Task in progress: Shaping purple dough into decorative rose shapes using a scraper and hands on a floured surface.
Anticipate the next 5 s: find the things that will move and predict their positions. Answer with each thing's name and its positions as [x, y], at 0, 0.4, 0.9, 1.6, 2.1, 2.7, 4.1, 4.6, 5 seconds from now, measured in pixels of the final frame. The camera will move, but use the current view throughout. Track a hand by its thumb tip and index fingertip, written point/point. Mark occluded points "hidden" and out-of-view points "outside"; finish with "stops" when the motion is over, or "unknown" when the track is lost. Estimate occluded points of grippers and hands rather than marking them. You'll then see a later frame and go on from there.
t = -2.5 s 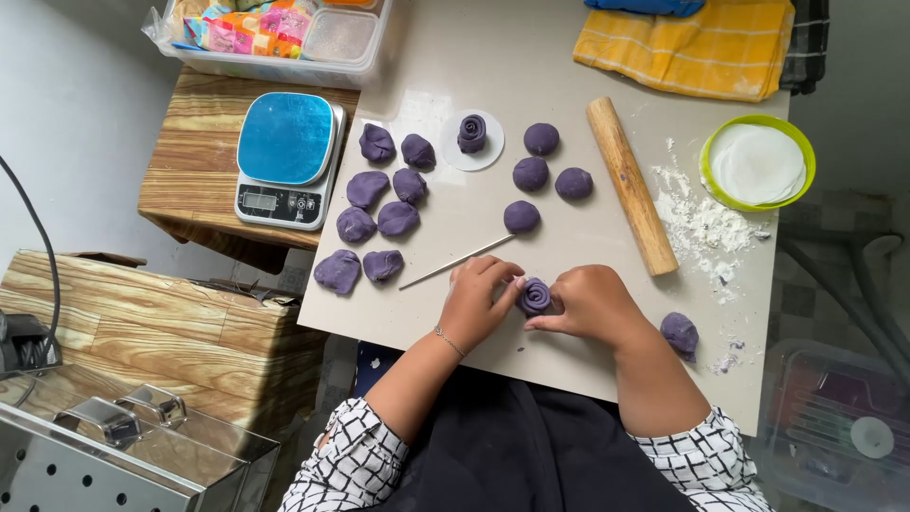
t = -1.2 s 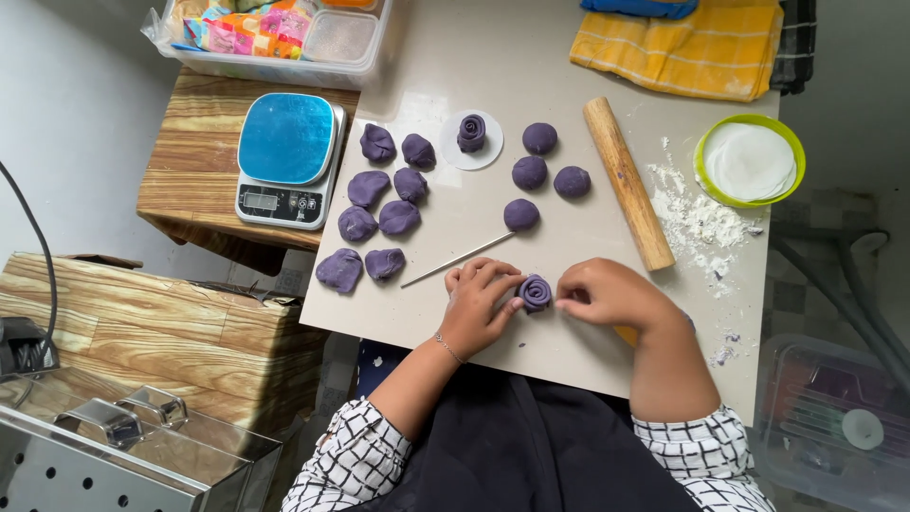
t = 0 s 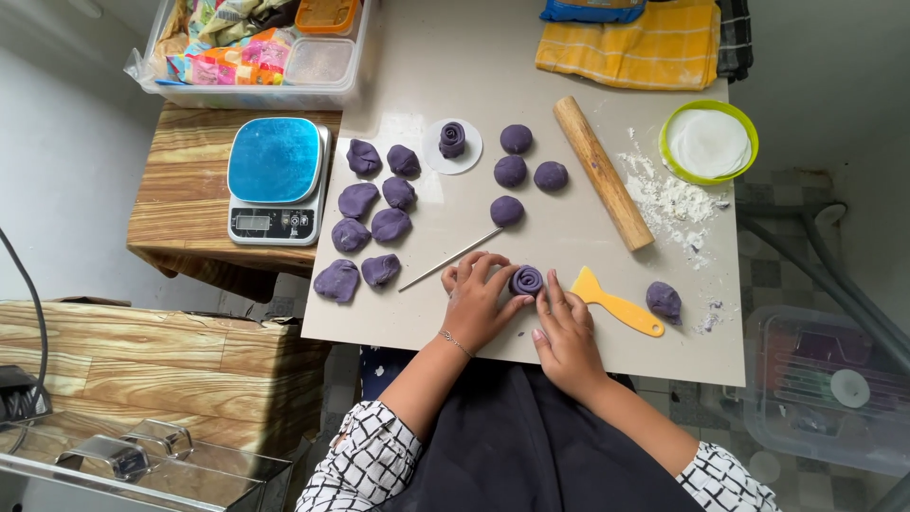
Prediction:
right hand: [536, 331]/[536, 293] [530, 334]/[530, 299] [546, 281]/[547, 278] [543, 281]/[540, 273] [544, 281]/[539, 271] [545, 282]/[539, 270] [541, 287]/[546, 288] stops

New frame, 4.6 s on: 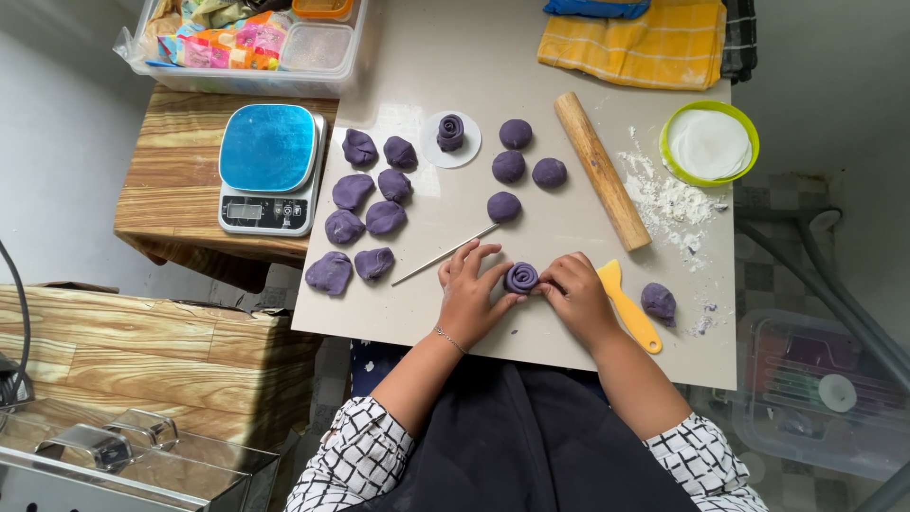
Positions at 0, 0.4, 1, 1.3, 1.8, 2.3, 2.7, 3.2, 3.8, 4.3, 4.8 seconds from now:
right hand: [536, 283]/[541, 282] [535, 281]/[540, 282] [535, 285]/[539, 282] [529, 295]/[539, 283] [536, 284]/[541, 282] [538, 281]/[541, 283] [537, 285]/[540, 281] [517, 302]/[542, 288] [528, 287]/[543, 290] [533, 286]/[543, 289] [536, 284]/[543, 289]

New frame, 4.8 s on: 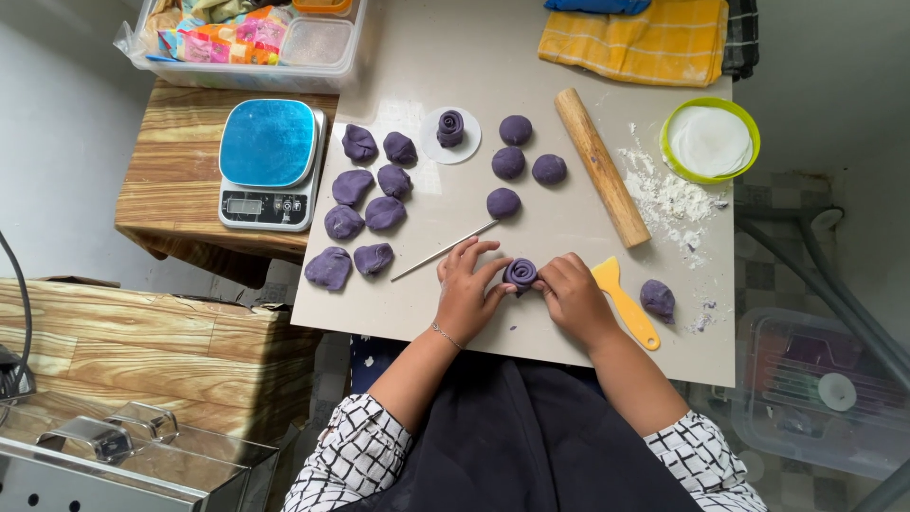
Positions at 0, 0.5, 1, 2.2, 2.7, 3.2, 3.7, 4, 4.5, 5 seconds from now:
thin metal stick: [445, 250] [445, 250] [445, 250] [445, 250] [445, 250] [445, 250] [449, 247] [450, 262] [472, 272] [612, 290]
left hand: [515, 287]/[509, 264] [517, 293]/[510, 262] [517, 293]/[509, 264] [516, 291]/[508, 262] [510, 282]/[505, 266] [513, 284]/[512, 260] [441, 255]/[441, 243] [444, 262]/[444, 264] [459, 272]/[466, 276] [511, 299]/[512, 291]
right hand: [535, 281]/[542, 286] [536, 279]/[541, 283] [534, 281]/[539, 282] [582, 269]/[577, 263] [536, 302]/[552, 268] [522, 287]/[531, 259] [553, 271]/[551, 266] [553, 269]/[551, 265] [547, 285]/[551, 273] [672, 287]/[641, 289]

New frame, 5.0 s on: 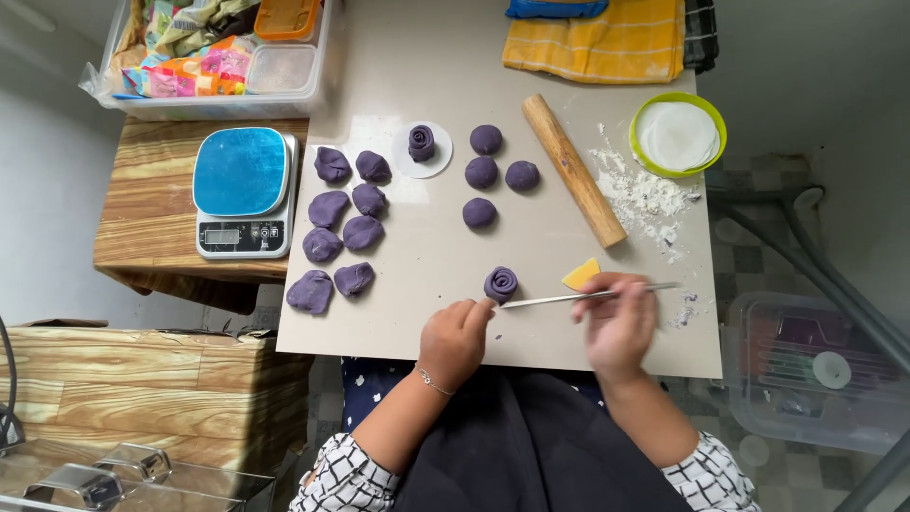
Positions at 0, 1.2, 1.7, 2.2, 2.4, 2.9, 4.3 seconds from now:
thin metal stick: [590, 294] [713, 244] [698, 250] [721, 263] [732, 264] [586, 303] [558, 308]
left hand: [490, 310]/[491, 303] [462, 301]/[464, 267] [463, 301]/[465, 267] [464, 302]/[464, 268] [462, 302]/[464, 268] [479, 303]/[476, 278] [511, 305]/[502, 262]
right hand: [646, 288]/[616, 292] [724, 260]/[716, 246] [712, 256]/[699, 252] [743, 278]/[734, 269] [776, 285]/[755, 277] [588, 307]/[598, 304] [547, 311]/[554, 309]

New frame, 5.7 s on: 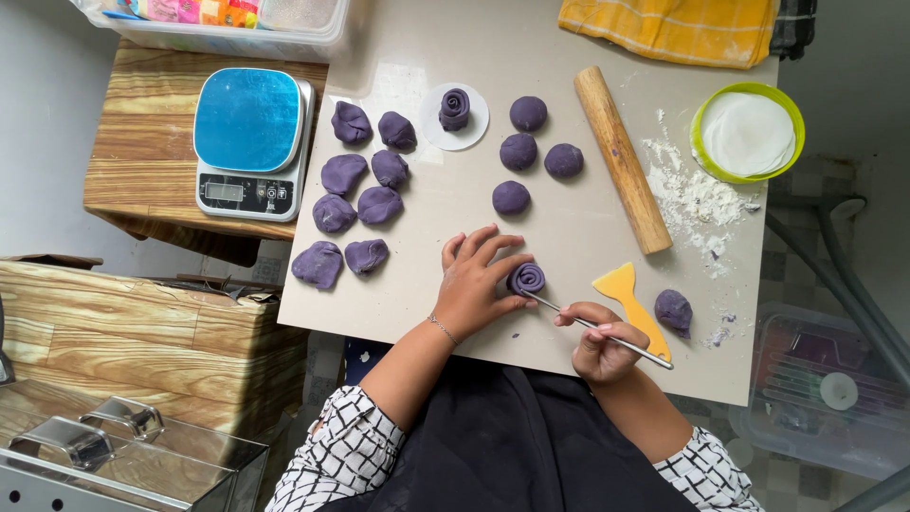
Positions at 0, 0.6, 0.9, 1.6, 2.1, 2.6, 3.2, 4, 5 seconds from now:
thin metal stick: [597, 329] [588, 320] [589, 319] [602, 318] [594, 317] [583, 325] [579, 330] [603, 327] [625, 315]
right hand: [594, 338]/[602, 331] [581, 326]/[587, 321] [586, 325]/[590, 320] [598, 327]/[603, 321] [589, 323]/[592, 317] [568, 329]/[577, 319] [567, 338]/[574, 325] [601, 338]/[602, 324] [632, 322]/[628, 310]

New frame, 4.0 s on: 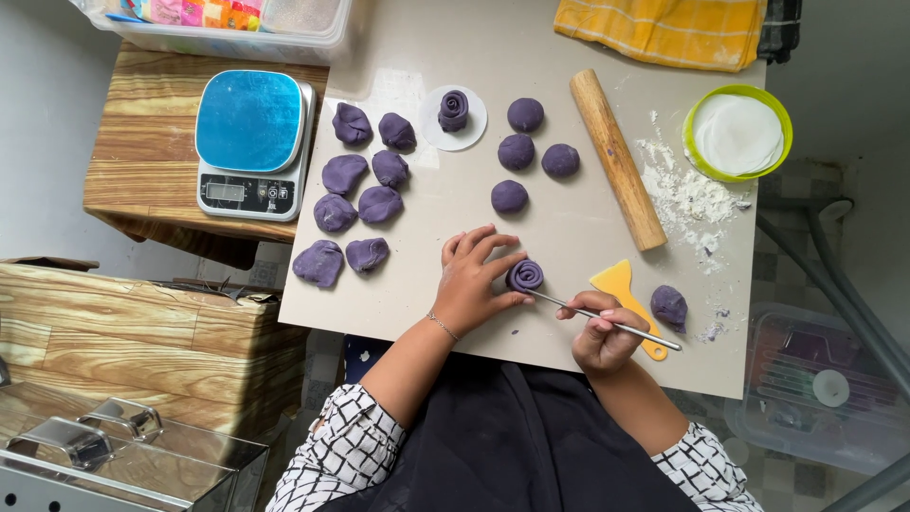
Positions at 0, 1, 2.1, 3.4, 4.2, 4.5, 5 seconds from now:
thin metal stick: [603, 319] [624, 307] [628, 309] [585, 239] stops
left hand: [530, 303]/[524, 258] [528, 301]/[523, 257] [542, 293]/[525, 240] [524, 302]/[519, 267] [519, 296]/[514, 264] stops
right hand: [601, 328]/[602, 316] [631, 313]/[627, 302] [633, 314]/[634, 304] [549, 296]/[560, 269] [530, 297]/[539, 265] [529, 297]/[539, 265] [539, 291]/[544, 271]

